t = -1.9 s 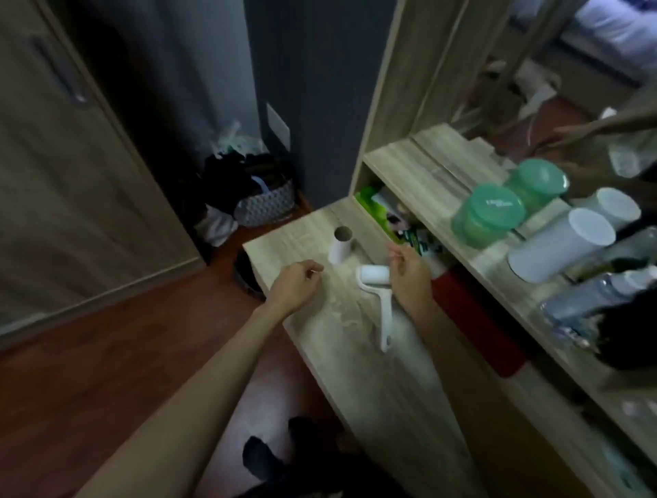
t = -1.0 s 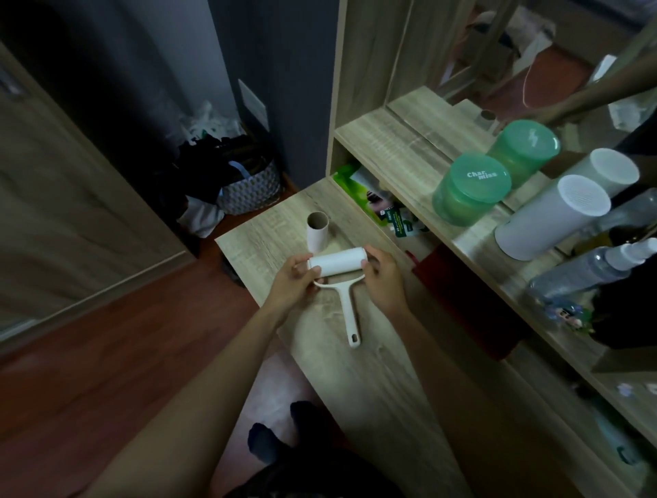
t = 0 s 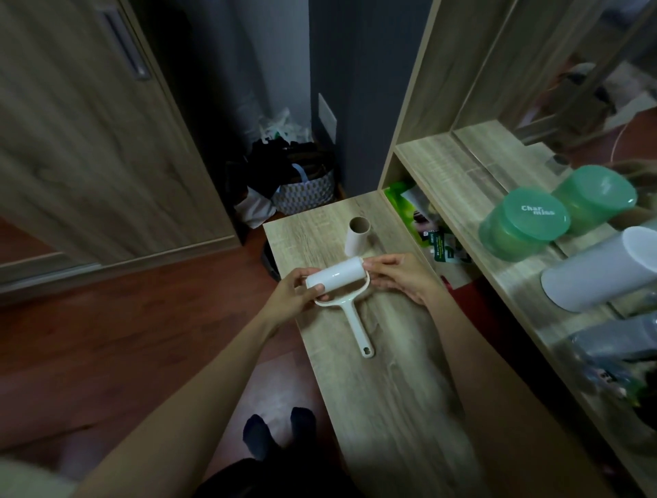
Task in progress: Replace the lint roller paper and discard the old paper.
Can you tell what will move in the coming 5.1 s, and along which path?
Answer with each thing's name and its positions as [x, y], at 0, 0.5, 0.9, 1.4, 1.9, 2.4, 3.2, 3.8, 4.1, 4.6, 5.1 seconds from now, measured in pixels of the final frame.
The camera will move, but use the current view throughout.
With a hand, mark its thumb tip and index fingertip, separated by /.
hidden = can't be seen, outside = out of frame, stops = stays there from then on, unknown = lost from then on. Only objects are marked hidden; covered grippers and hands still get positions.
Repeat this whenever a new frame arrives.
white lint roller handle: [349, 307] [355, 307] [357, 305] [360, 309] [359, 316] [375, 305] [404, 314] [396, 308] stops
white lint paper roll: [336, 275] [345, 272] [350, 271] [356, 271] [349, 278] [356, 272] [332, 274] [335, 263] [328, 263] [328, 268] [319, 268]
round white roller end cap: hidden hidden hidden hidden hidden hidden hidden [358, 261] [349, 264] [359, 277] [360, 283]
left hand: [322, 288]/[320, 275] [345, 279]/[340, 273] [355, 278]/[347, 271] [361, 280]/[358, 264] [348, 286]/[350, 273] [355, 274]/[356, 270] [330, 276]/[323, 270] [315, 250]/[321, 248] [310, 253]/[322, 254] [307, 252]/[317, 250] [304, 266]/[303, 260]
right hand: [366, 268]/[363, 265] [371, 264]/[370, 264] [375, 269]/[372, 262] [379, 267]/[383, 266] [372, 282]/[369, 269] [375, 266]/[378, 260] [391, 275]/[392, 274] [352, 268]/[361, 254] [342, 271]/[356, 259] [345, 279]/[364, 271] [357, 277]/[355, 274]

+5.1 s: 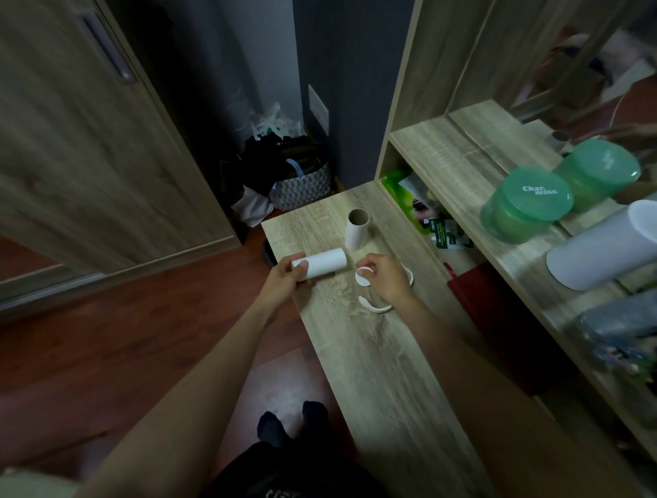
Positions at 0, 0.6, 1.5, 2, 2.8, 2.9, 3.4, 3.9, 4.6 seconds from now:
white lint paper roll: [320, 264] [349, 257] [369, 253] [277, 208] [245, 214] [255, 223] [277, 231] [264, 206] hidden
round white roller end cap: hidden [317, 257] [330, 274] stops
left hand: [305, 263]/[304, 257] [332, 257]/[330, 247] [328, 259]/[334, 248] [263, 216]/[264, 203] [246, 221]/[242, 225] [257, 231]/[251, 234] [270, 246]/[269, 237] [240, 215]/[247, 207] [262, 219]/[269, 207]
right hand: [360, 270]/[358, 267] [365, 251]/[366, 247] [385, 253]/[389, 245] [303, 213]/[311, 198] [281, 198]/[293, 200] [282, 199]/[294, 201] [286, 202]/[295, 202] [285, 199]/[294, 202] [308, 190]/[304, 180]

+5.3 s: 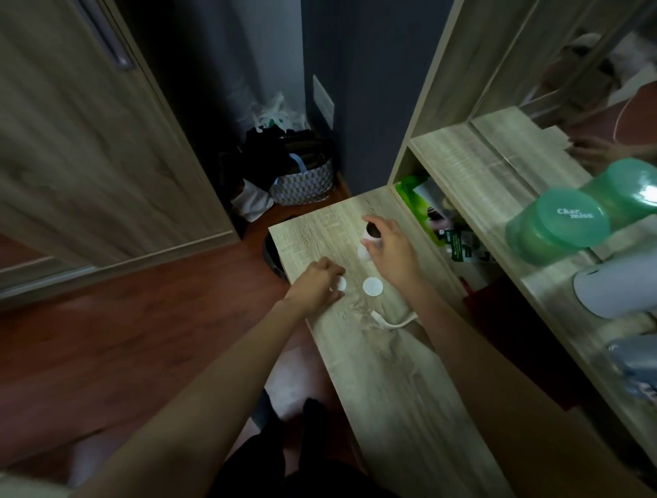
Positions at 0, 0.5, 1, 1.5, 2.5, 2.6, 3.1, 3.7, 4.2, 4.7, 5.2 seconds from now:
white lint roller handle: [413, 317] [413, 317] [413, 317] [413, 317] [413, 317] [413, 317] [413, 317] [413, 317] [413, 317] [419, 312] [374, 273]
white lint paper roll: [370, 241] [369, 247] [350, 246] [351, 239] [328, 254] [326, 252] [327, 253] [341, 259] [346, 278] [341, 270] [335, 260]
round white roller end cap: [373, 286] [373, 286] [373, 286] [373, 286] [371, 287] [366, 276] [356, 255] [356, 235] [353, 252] [338, 245] hidden
round white roller end cap: [340, 283] [323, 262] [321, 238] [326, 226] hidden hidden [296, 252] hidden hidden hidden hidden
left hand: [342, 295]/[342, 272] [330, 267]/[320, 268] [315, 236]/[326, 234] [323, 226]/[326, 217] [309, 246]/[309, 235] [306, 246]/[306, 235] [303, 247]/[303, 239] [340, 280]/[336, 252] [354, 296]/[349, 244] [352, 283]/[335, 244] [344, 269]/[326, 240]
right hand: [365, 240]/[366, 217] [372, 245]/[378, 225] [361, 249]/[371, 239] [360, 246]/[365, 235] [369, 291]/[364, 275] [366, 279]/[365, 267] [356, 257]/[358, 245] [362, 247]/[360, 233] [409, 283]/[419, 275] [417, 287]/[417, 293] [371, 240]/[367, 242]

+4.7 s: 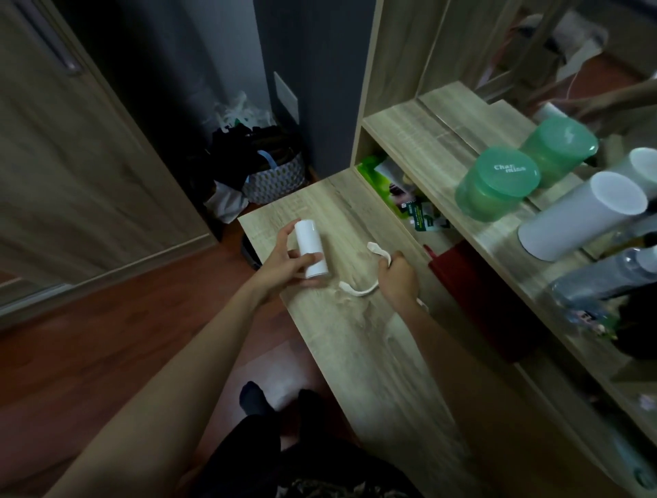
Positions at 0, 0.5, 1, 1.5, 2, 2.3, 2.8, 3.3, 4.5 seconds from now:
white lint roller handle: [390, 282] [336, 247] [330, 250] [331, 253] [332, 256] [331, 250] [322, 248] [319, 250] [254, 231]
white lint paper roll: [311, 249] [303, 239] [302, 242] [304, 247] [306, 249] [307, 245] [303, 240] [298, 240] [279, 199]
left hand: [321, 257]/[302, 224] [310, 244]/[293, 220] [310, 248]/[294, 221] [314, 253]/[294, 225] [316, 258]/[298, 224] [315, 252]/[301, 226] [303, 250]/[301, 229] [299, 254]/[297, 223] [251, 195]/[257, 195]
right hand: [384, 257]/[386, 264] [334, 214]/[331, 218] [329, 214]/[329, 217] [334, 219]/[334, 222] [335, 224]/[334, 235] [334, 221]/[333, 232] [330, 220]/[326, 234] [331, 224]/[326, 233] [288, 225]/[286, 256]

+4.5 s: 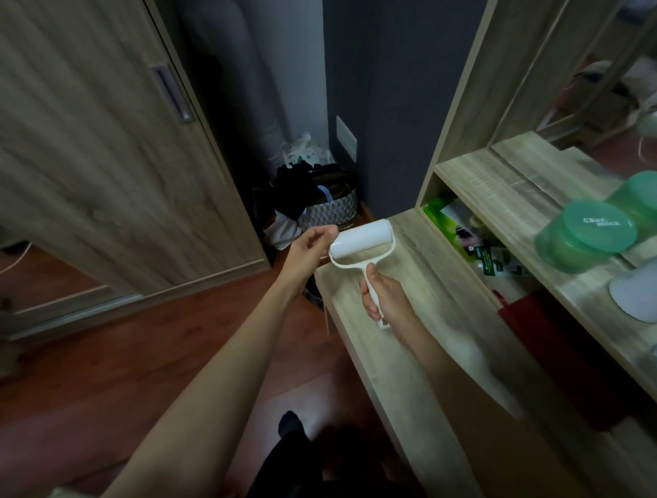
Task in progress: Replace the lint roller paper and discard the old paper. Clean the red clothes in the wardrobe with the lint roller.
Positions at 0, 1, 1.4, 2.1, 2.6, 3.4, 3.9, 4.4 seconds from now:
white lint roller handle: [366, 273] [209, 117] [209, 90] [165, 95] [69, 97] outside outside outside
white lint paper roll: [361, 238] [205, 88] [204, 61] [157, 67] [55, 69] outside outside outside
wooden sliding wardrobe door: [123, 164] [123, 164] outside outside outside outside outside outside
left hand: [334, 233]/[338, 233] [149, 97]/[124, 67] [176, 100]/[139, 59] [133, 108]/[90, 67] [38, 121]/outside outside outside outside
right hand: [369, 263]/[363, 292] [216, 110]/[199, 132] [217, 87]/[198, 101] [172, 92]/[156, 107] [75, 92]/[63, 111] outside outside outside

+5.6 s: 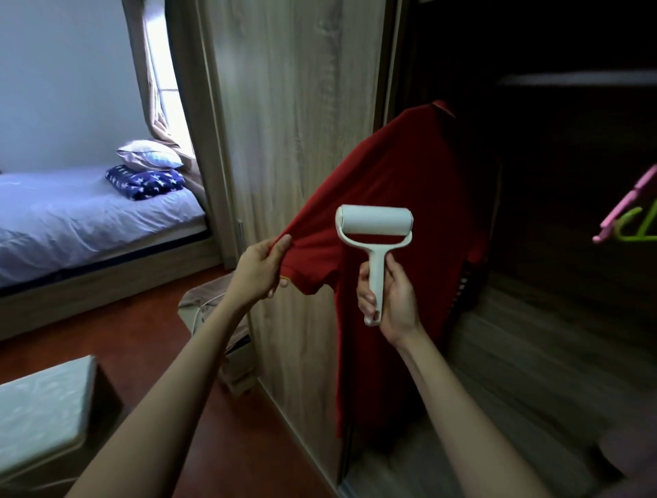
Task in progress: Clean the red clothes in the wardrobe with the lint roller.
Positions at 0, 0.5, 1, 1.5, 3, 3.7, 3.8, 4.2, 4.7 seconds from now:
white lint roller handle: [377, 260] [365, 217] [345, 255] [341, 268] [359, 270] [356, 269] [357, 275] [386, 258] [443, 165]
white lint paper roll: [375, 221] [363, 180] [339, 218] [335, 234] [357, 234] [351, 234] [351, 241] [382, 226] [444, 133]
red shirt: [400, 252] [391, 245] [388, 243] [388, 242] [393, 240] [393, 238] [394, 241] [385, 247] [380, 240]
left hand: [288, 235]/[293, 258] [280, 230]/[280, 257] [275, 230]/[273, 255] [274, 229]/[273, 254] [289, 249]/[296, 234] [282, 254]/[293, 234] [282, 254]/[292, 234] [280, 249]/[292, 229] [287, 240]/[293, 224]
right hand: [386, 254]/[361, 275] [373, 214]/[354, 240] [348, 248]/[337, 275] [343, 263]/[334, 289] [365, 263]/[350, 288] [335, 286]/[355, 295] [337, 292]/[357, 299] [364, 276]/[384, 284] [413, 187]/[431, 194]

